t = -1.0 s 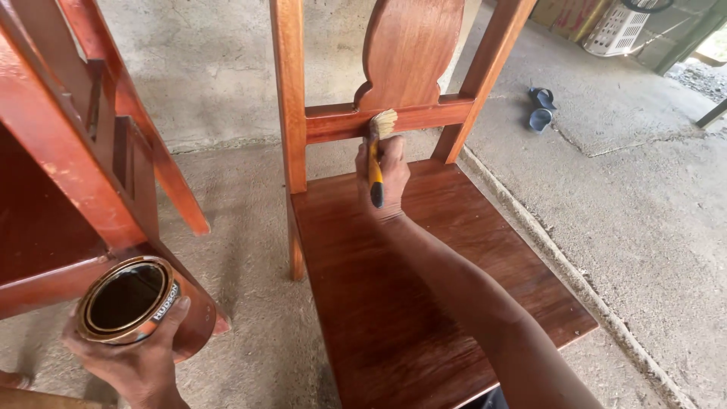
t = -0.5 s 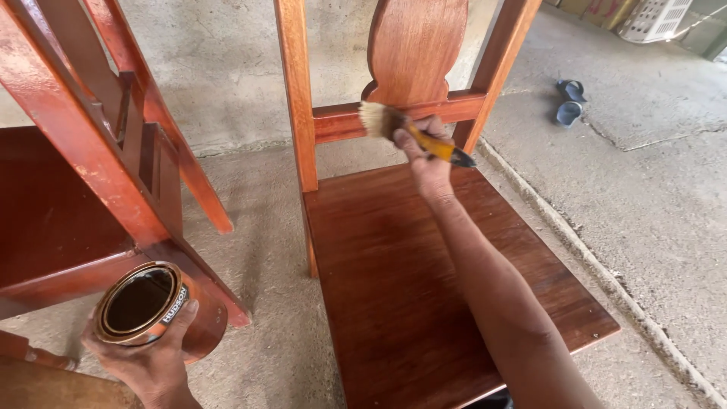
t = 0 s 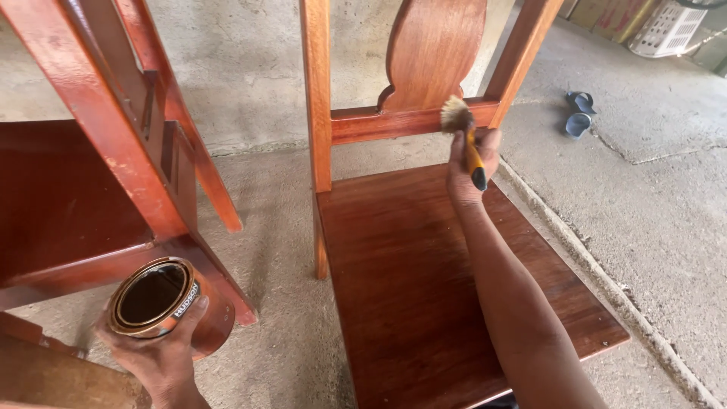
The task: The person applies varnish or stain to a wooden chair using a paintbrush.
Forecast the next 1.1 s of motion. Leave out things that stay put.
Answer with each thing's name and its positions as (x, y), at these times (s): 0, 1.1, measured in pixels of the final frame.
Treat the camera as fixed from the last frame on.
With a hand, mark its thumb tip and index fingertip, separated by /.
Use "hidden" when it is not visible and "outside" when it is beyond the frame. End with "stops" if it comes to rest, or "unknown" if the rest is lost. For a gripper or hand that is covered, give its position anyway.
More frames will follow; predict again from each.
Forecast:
yellow-handled paintbrush: (467, 142) (368, 80)
right hand: (458, 133)/(472, 139) (368, 102)/(378, 81)

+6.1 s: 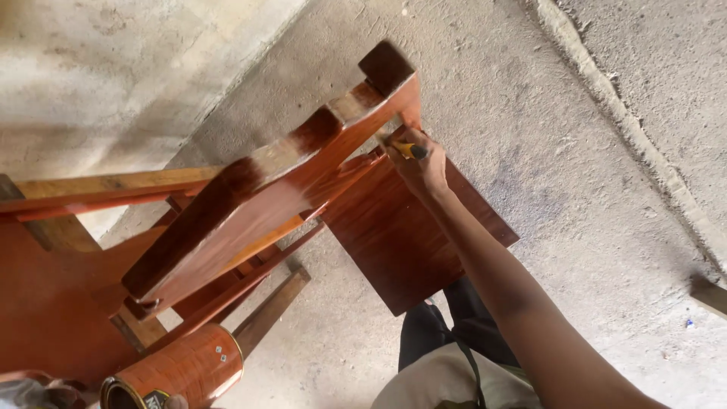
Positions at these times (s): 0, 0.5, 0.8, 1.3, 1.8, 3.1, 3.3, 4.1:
yellow-handled paintbrush: (402, 148) (403, 162) (400, 225) (368, 86) outside outside outside outside
right hand: (384, 150)/(395, 150) (386, 166)/(391, 163) (373, 232)/(382, 231) (306, 110)/(339, 97) outside outside outside outside

